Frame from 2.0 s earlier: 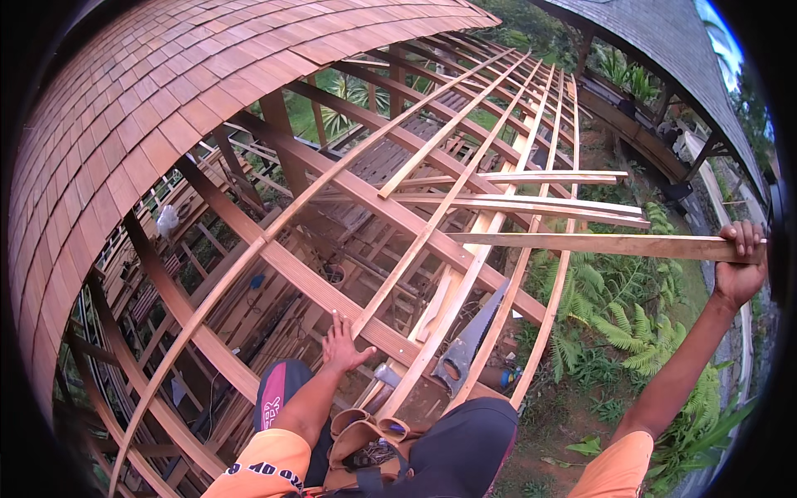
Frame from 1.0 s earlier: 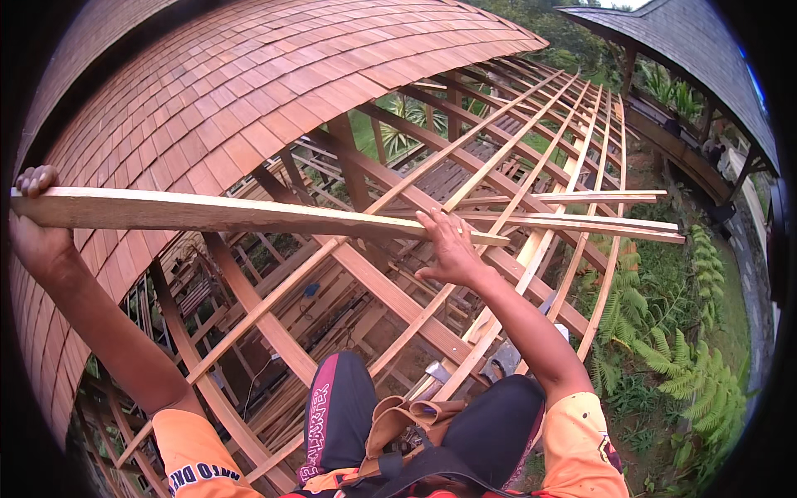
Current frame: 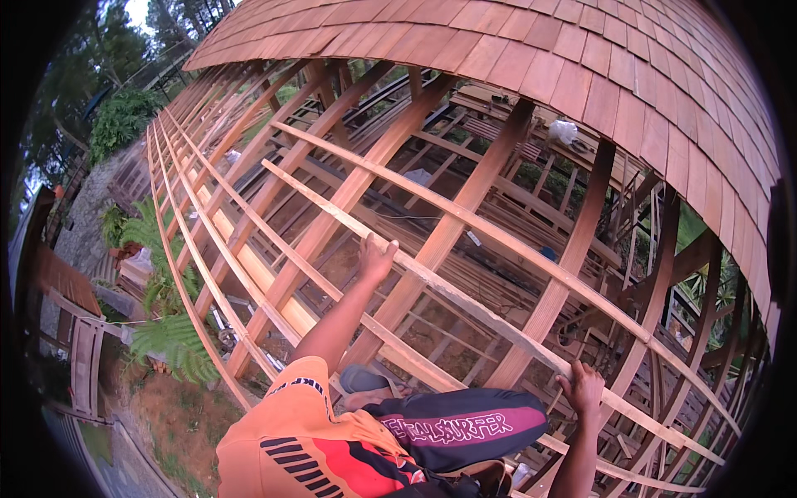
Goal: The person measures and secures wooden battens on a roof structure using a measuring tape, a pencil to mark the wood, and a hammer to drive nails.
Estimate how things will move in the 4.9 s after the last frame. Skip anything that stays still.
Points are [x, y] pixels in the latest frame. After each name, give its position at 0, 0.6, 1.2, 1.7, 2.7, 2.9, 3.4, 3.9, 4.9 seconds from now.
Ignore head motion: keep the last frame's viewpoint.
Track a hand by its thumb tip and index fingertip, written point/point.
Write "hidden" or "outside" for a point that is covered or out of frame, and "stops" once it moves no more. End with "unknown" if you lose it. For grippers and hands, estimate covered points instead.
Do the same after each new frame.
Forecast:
long wooden batten: [442, 286] [520, 330] [533, 332] [490, 295] [503, 302] [522, 321] [540, 323] [520, 320] [486, 297]
left hand: [397, 244]/[368, 232] [406, 267]/[405, 249] [456, 291]/[456, 272] [484, 308]/[476, 279] [486, 302]/[479, 273] [471, 299]/[463, 274] [455, 280]/[449, 259] [459, 285]/[460, 271] [478, 306]/[473, 288]
right hand: [556, 379]/[575, 373] [557, 377]/[582, 348] [579, 401]/[605, 377] [573, 416]/[608, 388] [545, 420]/[565, 412] [540, 414]/[555, 414] [532, 412]/[542, 410] [540, 413]/[549, 412] [551, 422]/[560, 418]

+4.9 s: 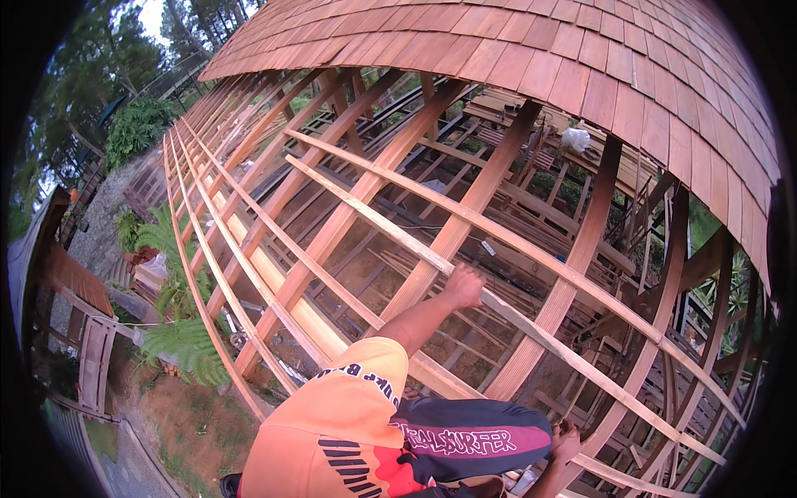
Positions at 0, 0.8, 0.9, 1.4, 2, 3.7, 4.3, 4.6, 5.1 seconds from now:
long wooden batten: [488, 300] [528, 365] [534, 368] [479, 309] [479, 305] [557, 365] [562, 370] [569, 377] [568, 369]
left hand: [480, 309]/[475, 291] [461, 332]/[457, 312] [472, 340]/[468, 319] [511, 347]/[496, 319] [524, 349]/[507, 325] [558, 377]/[555, 352] [554, 377]/[552, 352] [550, 374]/[549, 352] [549, 367]/[547, 345]
right hand: [556, 427]/[566, 424] [601, 409]/[598, 407] [600, 414]/[602, 412] [597, 411]/[613, 412] [608, 408]/[624, 410] unknown

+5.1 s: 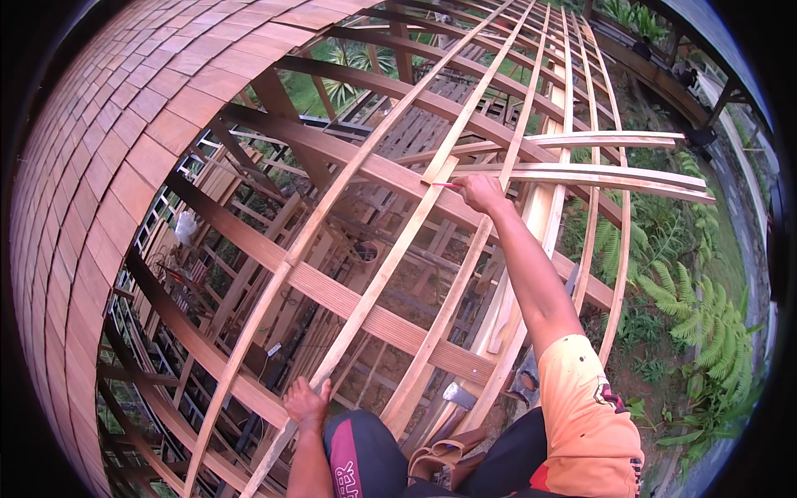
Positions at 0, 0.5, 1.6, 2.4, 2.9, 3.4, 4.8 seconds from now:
long wooden batten: [334, 355] [334, 357] [323, 360] [277, 405] [327, 322] [356, 306] [340, 405]
handsaw: [530, 367] [530, 367] [530, 367] [538, 332] [532, 327] [523, 323] [532, 350]
left hand: [330, 381]/[306, 384] [330, 379]/[308, 383] [327, 374]/[305, 379] [277, 459]/[258, 453] [287, 435]/[270, 433] [337, 344]/[319, 331] [358, 415]/[330, 409]
right hand: [468, 189]/[457, 184] [467, 170]/[463, 170] unknown

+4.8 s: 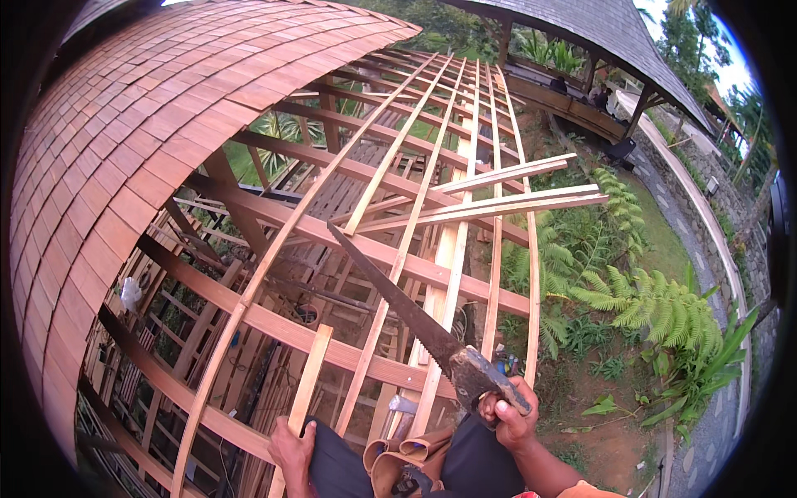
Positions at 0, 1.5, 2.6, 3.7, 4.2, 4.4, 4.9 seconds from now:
long wooden batten: [296, 421] outside outside outside outside outside outside
handsaw: [426, 329] [385, 422] [347, 437] [324, 425] [341, 436] [337, 429] [320, 426]
left hand: [313, 428]/[288, 426] [308, 389]/[313, 399] [307, 416]/[313, 426] [299, 417]/[306, 426] [299, 419]/[306, 428] [303, 419]/[308, 428] [313, 431]/[306, 430]
right hand: [497, 405]/[496, 395] [439, 458]/[446, 443] [414, 474]/[420, 465] [397, 463]/[401, 455] [418, 472]/[425, 464] [401, 467]/[405, 459] [378, 462]/[385, 454]

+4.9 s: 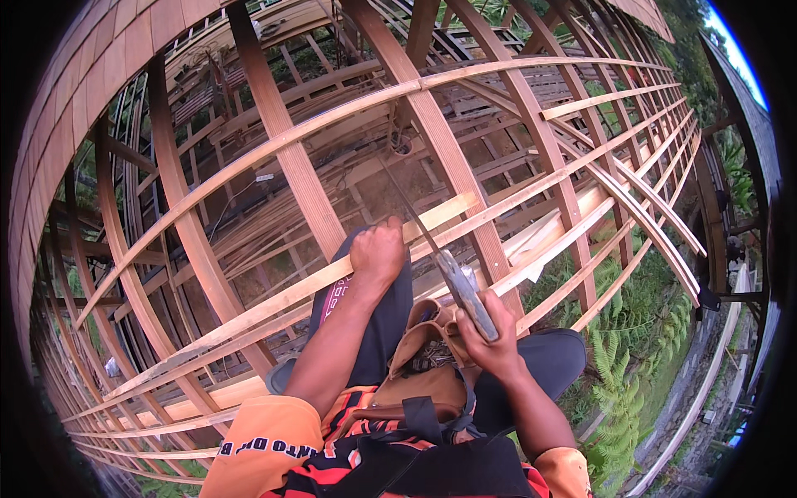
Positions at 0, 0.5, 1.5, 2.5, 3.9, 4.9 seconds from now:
long wooden batten: [274, 304] [255, 293] [245, 294] [247, 285] [260, 284] [253, 292]
handsaw: [430, 240] [404, 227] [385, 207] [425, 269] [441, 299] [434, 275]
left hand: [395, 239]/[390, 232] [360, 221]/[360, 219] [364, 218]/[363, 214] [367, 226]/[361, 217] [373, 228]/[365, 220] [372, 235]/[367, 228]
right hand: [462, 316]/[475, 315] [435, 304]/[448, 301] [428, 284]/[442, 284] [466, 357]/[473, 352] [474, 369]/[484, 366] [462, 351]/[474, 348]

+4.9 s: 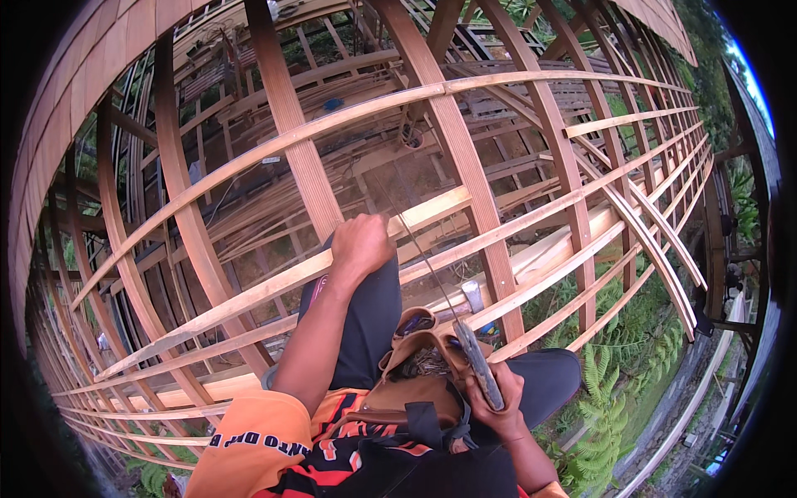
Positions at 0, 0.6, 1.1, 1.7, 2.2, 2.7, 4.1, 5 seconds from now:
long wooden batten: [255, 296] [253, 292] [258, 294] [243, 276] [214, 263] [180, 230] [188, 244] [290, 238]
handsaw: [445, 296] [401, 221] [419, 239] [455, 269] [406, 173] [438, 248] [404, 276] [471, 172]
left hand: [383, 245]/[377, 237] [383, 239]/[373, 228] [385, 241]/[381, 234] [385, 209]/[378, 196] [358, 172]/[353, 159] [322, 124]/[316, 111] [302, 159]/[295, 139] [390, 187]/[389, 163]
right hand: [466, 375]/[478, 373] [425, 286]/[437, 288] [441, 318]/[453, 316] [465, 342]/[476, 342] [427, 256]/[442, 256] [466, 341]/[482, 333] [453, 378]/[467, 370] [462, 309]/[481, 293]

